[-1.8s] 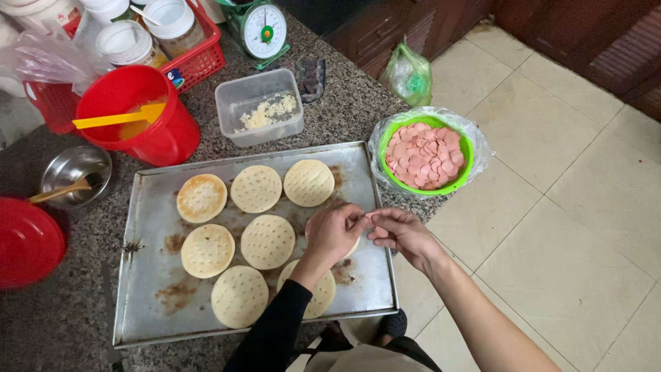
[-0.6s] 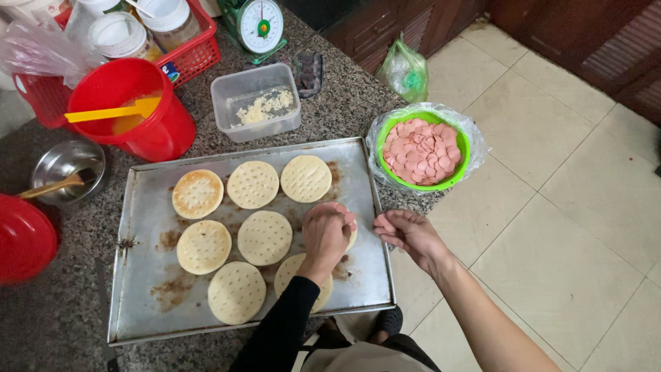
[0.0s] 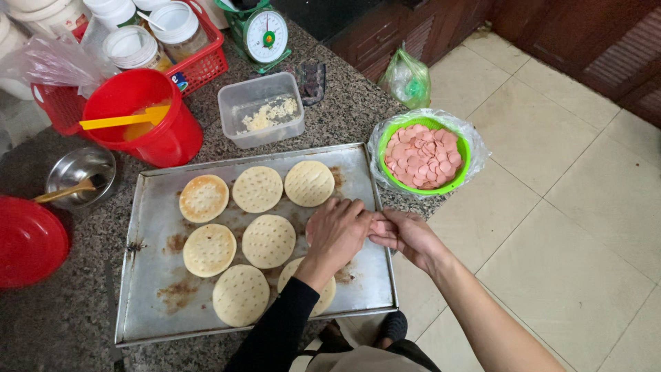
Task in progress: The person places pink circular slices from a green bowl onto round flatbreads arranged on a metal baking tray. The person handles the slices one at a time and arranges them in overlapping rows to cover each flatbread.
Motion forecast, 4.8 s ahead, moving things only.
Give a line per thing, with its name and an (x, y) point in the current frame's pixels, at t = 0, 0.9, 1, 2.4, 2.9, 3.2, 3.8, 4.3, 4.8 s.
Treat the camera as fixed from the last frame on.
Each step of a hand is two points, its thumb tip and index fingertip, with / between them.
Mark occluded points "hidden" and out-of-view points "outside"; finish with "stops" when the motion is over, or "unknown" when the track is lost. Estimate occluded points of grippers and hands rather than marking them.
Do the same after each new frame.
handful of pink sausage slices: (381, 226) (387, 228) (387, 229) (373, 236) (367, 233) (358, 230) hidden hidden hidden
left hand: (367, 225)/(367, 221) (349, 236)/(348, 236) (347, 237)/(345, 237) (338, 252)/(334, 252) (336, 243)/(331, 244) (352, 229)/(349, 225) (336, 219)/(332, 223) (332, 212)/(327, 219) (372, 172)/(362, 179)
right hand: (387, 208)/(372, 218) (393, 220)/(387, 216) (393, 220)/(387, 217) (375, 235)/(373, 226) (375, 231)/(367, 232) (367, 229)/(355, 228) (384, 223)/(372, 222) (395, 214)/(383, 214) (453, 157)/(455, 154)

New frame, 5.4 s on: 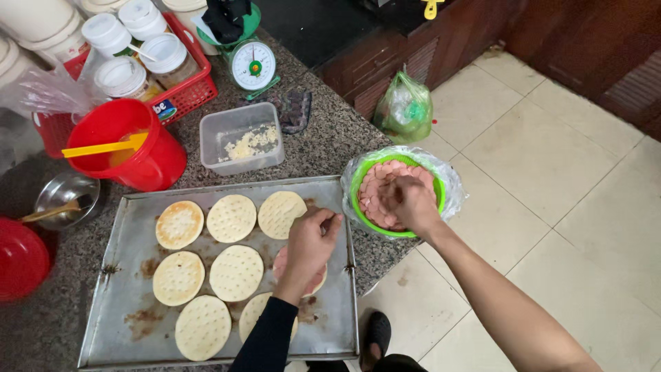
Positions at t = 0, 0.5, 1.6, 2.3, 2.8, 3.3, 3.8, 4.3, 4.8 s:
handful of pink sausage slices: (391, 196) (381, 200) (327, 251) (320, 257) (304, 259) (320, 257) (322, 262) (296, 268) (268, 286)
left hand: (341, 216)/(334, 220) (351, 215)/(347, 210) (280, 269)/(282, 267) (284, 264)/(285, 263) (280, 268)/(278, 265) (265, 265)/(265, 264) (277, 284)/(272, 288) (263, 268)/(268, 260) (246, 278)/(246, 273)
right hand: (385, 202)/(395, 195) (394, 187)/(382, 190) (333, 246)/(325, 245) (328, 250)/(319, 252) (312, 251)/(303, 254) (329, 247)/(321, 250) (330, 252)/(321, 255) (304, 264)/(296, 261) (269, 282)/(266, 273)

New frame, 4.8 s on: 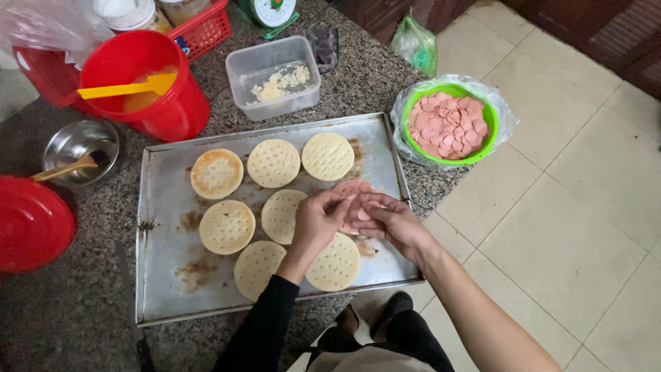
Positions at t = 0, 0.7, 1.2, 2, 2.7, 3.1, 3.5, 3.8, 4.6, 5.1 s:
handful of pink sausage slices: (366, 212) (383, 227) (374, 231) (374, 238) (380, 242) (371, 242) hidden hidden hidden hidden
pink sausage slice: (350, 198) (335, 237) stops
pink sausage slice: hidden hidden hidden (314, 247) (338, 249) stops
pink sausage slice: hidden hidden hidden hidden hidden hidden (349, 243) (328, 257) (341, 262) (341, 262)
left hand: (348, 203)/(344, 200) (336, 240)/(328, 242) (339, 234)/(333, 240) (317, 250)/(312, 253) (339, 256)/(327, 259) (337, 256)/(329, 258) (339, 258)/(334, 258) (327, 262)/(322, 268) (336, 254)/(331, 254) (409, 168)/(404, 165)
right hand: (368, 207)/(360, 201) (385, 224)/(381, 224) (384, 223)/(372, 225) (386, 234)/(369, 232) (384, 242)/(378, 243) (379, 242)/(370, 241) (361, 250)/(353, 250) (376, 241)/(366, 244) (399, 226)/(387, 229) (512, 147)/(508, 146)

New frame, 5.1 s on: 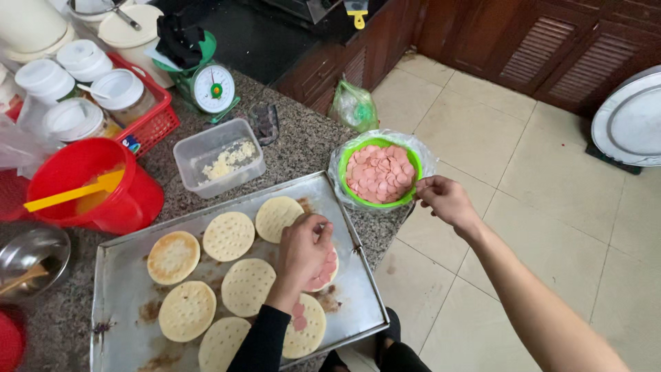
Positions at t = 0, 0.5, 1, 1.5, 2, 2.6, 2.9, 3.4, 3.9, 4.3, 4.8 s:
handful of pink sausage slices: hidden hidden (409, 162) (400, 177) (310, 243) (295, 286) (313, 291) (331, 311) (333, 326) (319, 338) (329, 329)
pink sausage slice: hidden hidden hidden hidden hidden hidden (308, 270) (289, 330) (300, 335) stops
pink sausage slice: hidden hidden hidden hidden hidden hidden hidden hidden hidden (300, 331) (286, 357)
left hand: (330, 227)/(326, 225) (373, 206)/(368, 201) (387, 201)/(380, 195) (368, 209)/(364, 205) (295, 235)/(295, 233) (279, 274)/(278, 272) (297, 295)/(291, 286) (282, 348)/(280, 349) (289, 355)/(281, 360) (293, 346)/(290, 338) (283, 362)/(280, 362)
right hand: (420, 190)/(418, 190) (407, 189)/(403, 173) (410, 156)/(403, 160) (394, 160)/(387, 161) (311, 224)/(301, 229) (294, 266)/(285, 269) (311, 282)/(308, 283) (328, 301)/(322, 305) (329, 316)/(323, 317) (314, 330)/(306, 329) (327, 321)/(318, 312)

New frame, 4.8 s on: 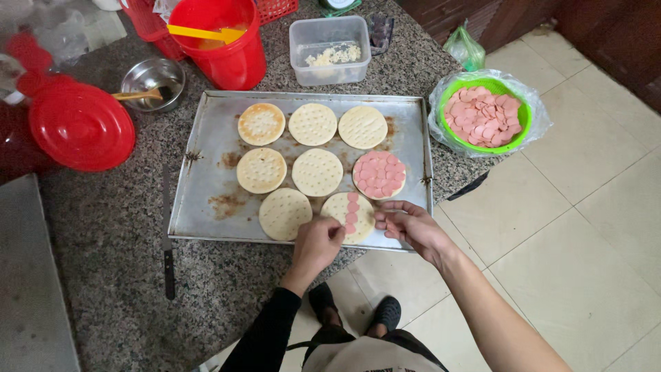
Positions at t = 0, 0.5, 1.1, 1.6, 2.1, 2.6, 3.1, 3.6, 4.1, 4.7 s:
handful of pink sausage slices: (388, 222) (389, 219) (366, 210) (375, 198) (376, 200) (364, 201) (357, 201) (366, 200) (362, 200) (353, 207)
pink sausage slice: hidden hidden (352, 197) (338, 194) stops
pink sausage slice: hidden hidden hidden hidden hidden hidden (348, 192) (329, 196) stops
left hand: (344, 229)/(339, 229) (347, 238)/(339, 240) (353, 194)/(348, 194) (331, 188)/(330, 190) (334, 186)/(330, 188) (348, 188)/(354, 176) (341, 191)/(341, 186) (324, 193)/(320, 196) (323, 186)/(317, 193) (308, 189)/(304, 193)
right hand: (390, 214)/(383, 205) (389, 212)/(382, 208) (361, 199)/(355, 196) (384, 192)/(385, 179) (381, 187)/(372, 191) (371, 184)/(355, 186) (359, 185)/(351, 184) (370, 189)/(364, 185) (367, 190)/(359, 189) (357, 200)/(348, 191)

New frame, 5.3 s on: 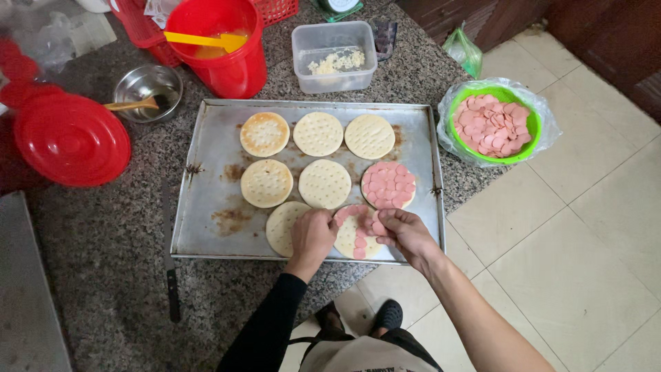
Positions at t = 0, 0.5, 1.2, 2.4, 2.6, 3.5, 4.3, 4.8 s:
handful of pink sausage slices: (377, 224) (368, 227) (372, 228) (370, 233) (373, 233) (365, 235) hidden hidden
pink sausage slice: hidden (358, 214) (337, 235) (336, 235) (336, 235) (336, 235) (336, 235) hidden
pink sausage slice: hidden hidden hidden (324, 231) (342, 244) hidden hidden hidden
left hand: (338, 220)/(330, 222) (355, 217)/(349, 213) (337, 232)/(334, 229) (328, 227)/(322, 231) (341, 243)/(337, 242) (354, 238)/(350, 234) (351, 252)/(343, 252) (343, 229)/(332, 233)
right hand: (383, 213)/(375, 215) (375, 208)/(360, 211) (378, 230)/(371, 218) (369, 231)/(365, 223) (376, 232)/(369, 225) (376, 228)/(364, 234) (387, 226)/(375, 230) (404, 209)/(391, 211)

